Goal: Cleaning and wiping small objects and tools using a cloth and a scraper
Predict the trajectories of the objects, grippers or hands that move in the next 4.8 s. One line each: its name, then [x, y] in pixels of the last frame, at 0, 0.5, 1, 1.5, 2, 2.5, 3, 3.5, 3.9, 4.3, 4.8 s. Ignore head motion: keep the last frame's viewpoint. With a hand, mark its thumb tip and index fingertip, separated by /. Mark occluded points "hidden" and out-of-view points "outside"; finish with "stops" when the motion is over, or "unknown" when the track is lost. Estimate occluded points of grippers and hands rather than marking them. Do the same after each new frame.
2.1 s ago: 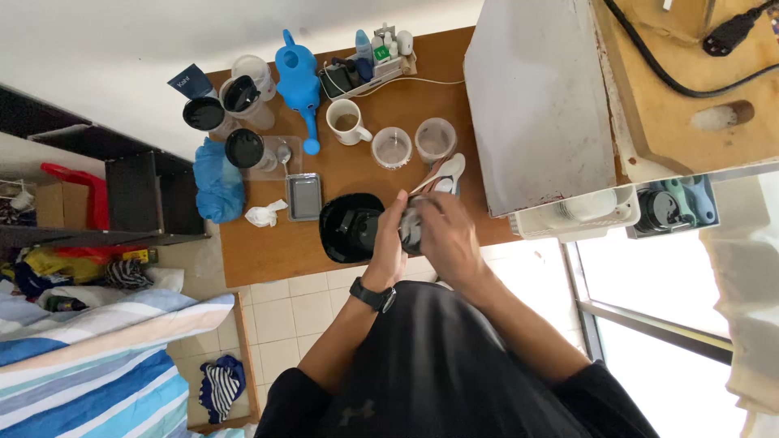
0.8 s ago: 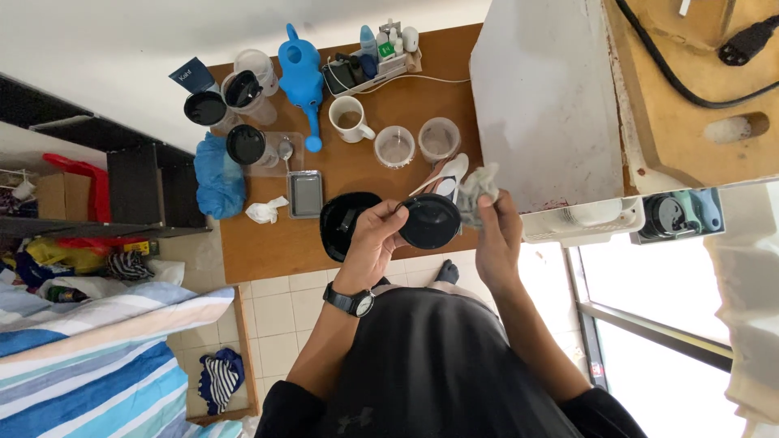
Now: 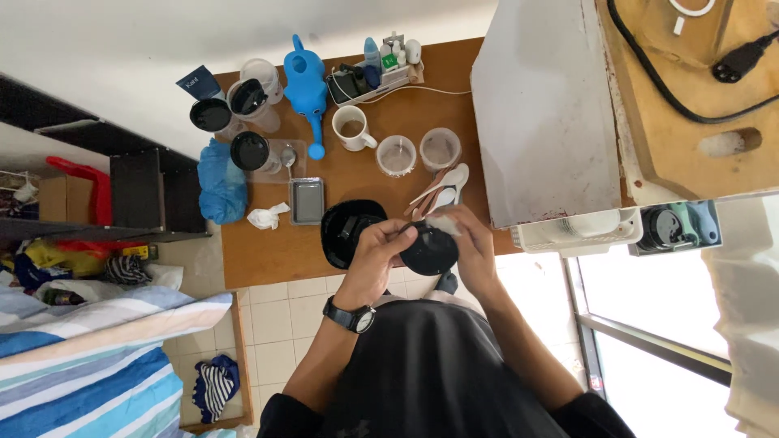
round black plastic lid: [428, 248] [417, 216] [412, 224] [419, 213] [413, 215] [415, 218] [405, 213] [402, 213] [401, 212] [407, 225] [397, 211]
small gray cloth: [443, 224] [438, 221] [430, 218] [409, 221] [406, 231] [409, 234] [410, 236] [413, 223] [411, 224] [428, 199] [426, 211]
left hand: [414, 229]/[417, 233] [401, 215]/[403, 221] [388, 216]/[394, 223] [401, 224]/[405, 226] [390, 224]/[400, 223] [398, 229]/[403, 233] [378, 225]/[390, 224] [381, 230]/[388, 215] [377, 228]/[385, 221] [384, 226]/[388, 205] [369, 220]/[378, 210]
right hand: [453, 219]/[431, 217] [444, 229]/[436, 210] [438, 229]/[428, 215] [415, 234]/[410, 224] [416, 243]/[397, 235] [419, 231]/[409, 224] [411, 249]/[398, 249] [426, 240]/[405, 229] [421, 243]/[396, 237] [437, 207]/[431, 195] [431, 228]/[430, 202]

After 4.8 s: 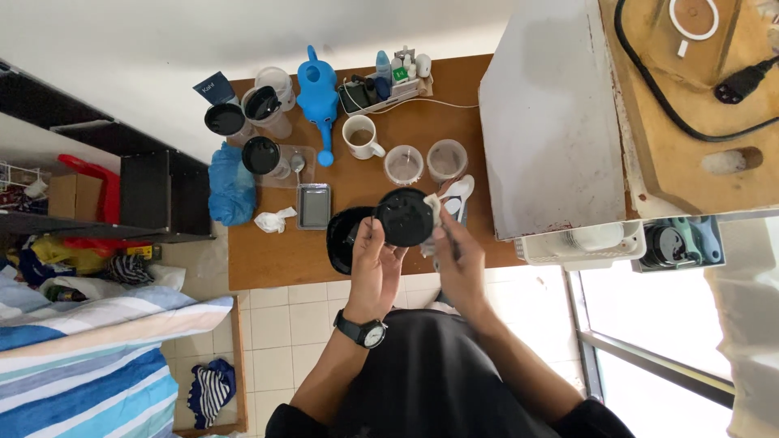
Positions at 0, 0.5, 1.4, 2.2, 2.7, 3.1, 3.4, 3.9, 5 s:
round black plastic lid: [404, 218] [419, 216] [423, 223] [401, 237] [364, 249] [366, 241] [420, 289] [620, 349] [690, 254]
small gray cloth: [432, 219] [452, 213] [451, 209] [390, 259] [403, 259] [408, 225] [400, 233] stops
left hand: [376, 226]/[385, 216] [400, 234]/[407, 224] [400, 233]/[409, 228] [384, 230]/[404, 218] [338, 229]/[356, 223] [352, 252]/[354, 236] [437, 310]/[420, 259] [608, 352]/[590, 308] [661, 285]/[634, 259]
right hand: [437, 235]/[437, 210] [449, 220]/[450, 197] [455, 222]/[457, 202] [399, 260]/[388, 259] [414, 257]/[406, 244] [413, 237]/[419, 221] [443, 276]/[433, 270] [647, 361]/[647, 337] [670, 274]/[717, 251]

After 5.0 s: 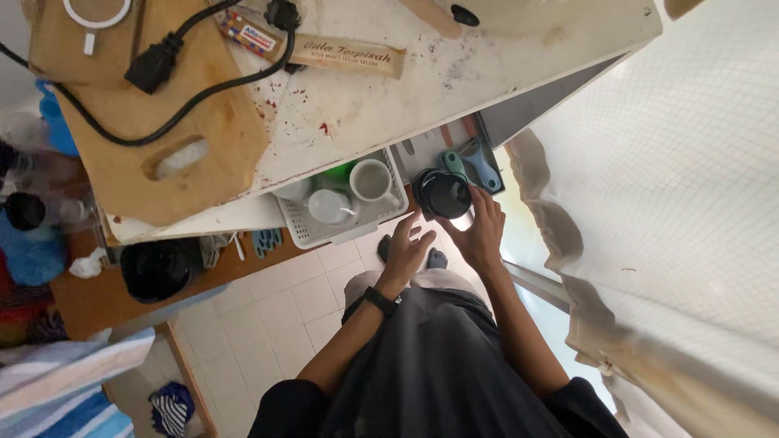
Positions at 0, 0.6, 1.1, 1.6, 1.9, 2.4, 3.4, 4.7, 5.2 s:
round black plastic lid: [447, 196] [438, 190] [437, 188] [428, 195] stops
blue-gray plastic knife: hidden hidden hidden hidden hidden hidden [266, 226] [229, 256] [206, 258]
left hand: [436, 232]/[420, 210] [445, 225]/[419, 202] [446, 225]/[420, 202] [441, 225]/[416, 204] [411, 249]/[406, 238] [291, 321]/[291, 308] [224, 308]/[221, 293] [233, 271]/[241, 265] [207, 272]/[215, 269]
right hand: [436, 220]/[470, 187] [435, 216]/[456, 178] [436, 216]/[455, 175] [446, 212]/[465, 180] [441, 226]/[439, 214] [296, 324]/[292, 317] [253, 241]/[274, 242] [250, 272]/[254, 278] [211, 236]/[222, 234]

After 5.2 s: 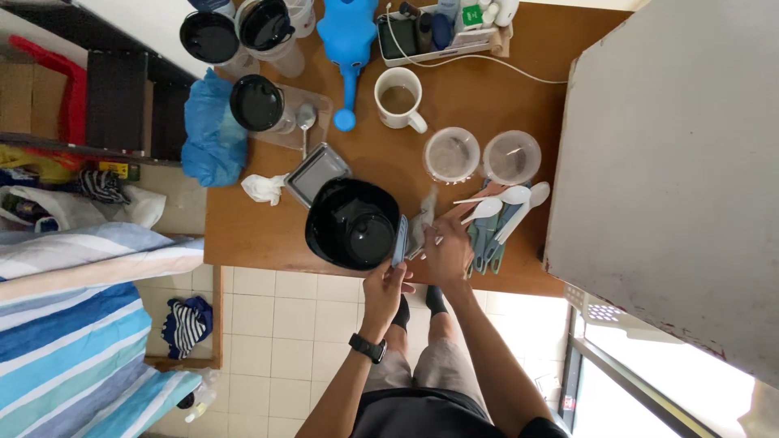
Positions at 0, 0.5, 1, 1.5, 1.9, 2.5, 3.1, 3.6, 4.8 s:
small gray cloth: [422, 221] [417, 274] [471, 314] [573, 391] outside outside outside outside outside
blue-gray plastic knife: [400, 245] [423, 264] [446, 304] [520, 385] outside outside outside outside outside
left hand: [403, 265]/[399, 259] [416, 285]/[427, 290] [448, 316]/[451, 336] [510, 389]/[523, 403] outside outside outside [622, 436]/outside outside
right hand: [424, 226]/[432, 226] [414, 291]/[417, 296] [456, 333]/[473, 322] [574, 405]/[584, 392] outside outside outside outside/[664, 431] outside/[702, 429]

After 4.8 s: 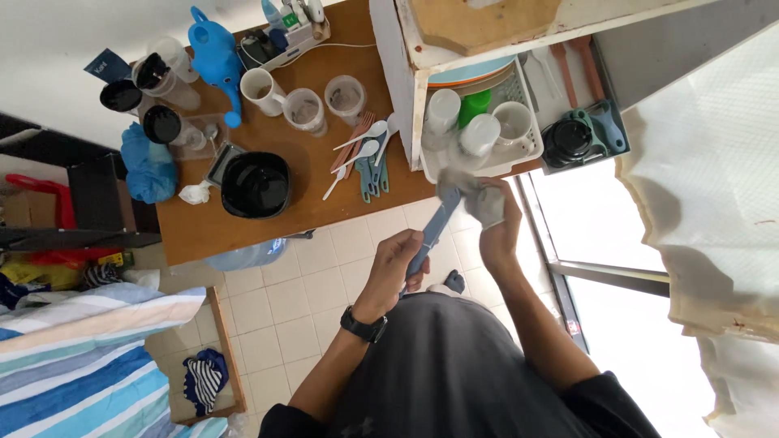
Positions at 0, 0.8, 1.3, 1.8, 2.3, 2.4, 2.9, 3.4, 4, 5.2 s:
small gray cloth: [475, 197] [426, 238] [443, 226] [463, 212] [484, 202] [447, 219] [448, 216] [451, 221] [432, 236] [421, 246]
blue-gray plastic knife: [432, 232] [434, 238] [449, 235] [444, 245] [427, 238] [434, 234] [432, 235] [429, 246] [445, 220] [403, 199]
left hand: [420, 235]/[430, 249] [419, 248]/[430, 258] [441, 251]/[445, 264] [437, 254]/[441, 269] [423, 248]/[430, 258] [428, 248]/[435, 257] [425, 250]/[430, 266] [424, 256]/[430, 269] [429, 260]/[437, 267] [409, 205]/[421, 194]
right hand: [490, 190]/[479, 184] [414, 273]/[410, 235] [446, 216]/[434, 223] [464, 197]/[463, 195] [494, 200]/[499, 201] [429, 224]/[438, 219] [447, 212]/[428, 208] [439, 211]/[429, 214] [429, 232]/[419, 236] [435, 254]/[425, 213]

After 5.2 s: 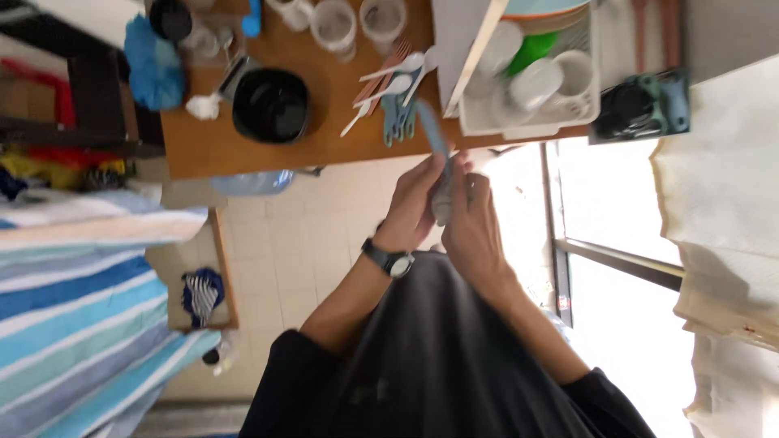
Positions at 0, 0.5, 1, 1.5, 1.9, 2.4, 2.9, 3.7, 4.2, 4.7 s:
small gray cloth: [443, 201] [499, 199] [478, 153] [436, 165] [401, 135] [362, 107] stops
blue-gray plastic knife: [436, 146] [429, 151] [454, 197] [414, 213] [359, 205] [354, 177] [582, 168] [594, 84] [583, 90] hidden
left hand: [443, 153]/[456, 143] [418, 142]/[442, 136] [449, 205]/[451, 224] [412, 209]/[423, 219] [353, 205]/[365, 211] [351, 169]/[347, 173] [533, 171]/[529, 169] [573, 141]/[561, 105] [444, 168]/[450, 158] [374, 151]/[378, 129]
right hand: [459, 212]/[457, 166] [498, 194]/[487, 180] [492, 160]/[492, 137] [457, 149]/[442, 141] [396, 131]/[389, 134] [386, 179]/[379, 178] [614, 187]/[615, 181] [621, 89]/[615, 88] [487, 202]/[478, 193] [400, 127]/[408, 131]

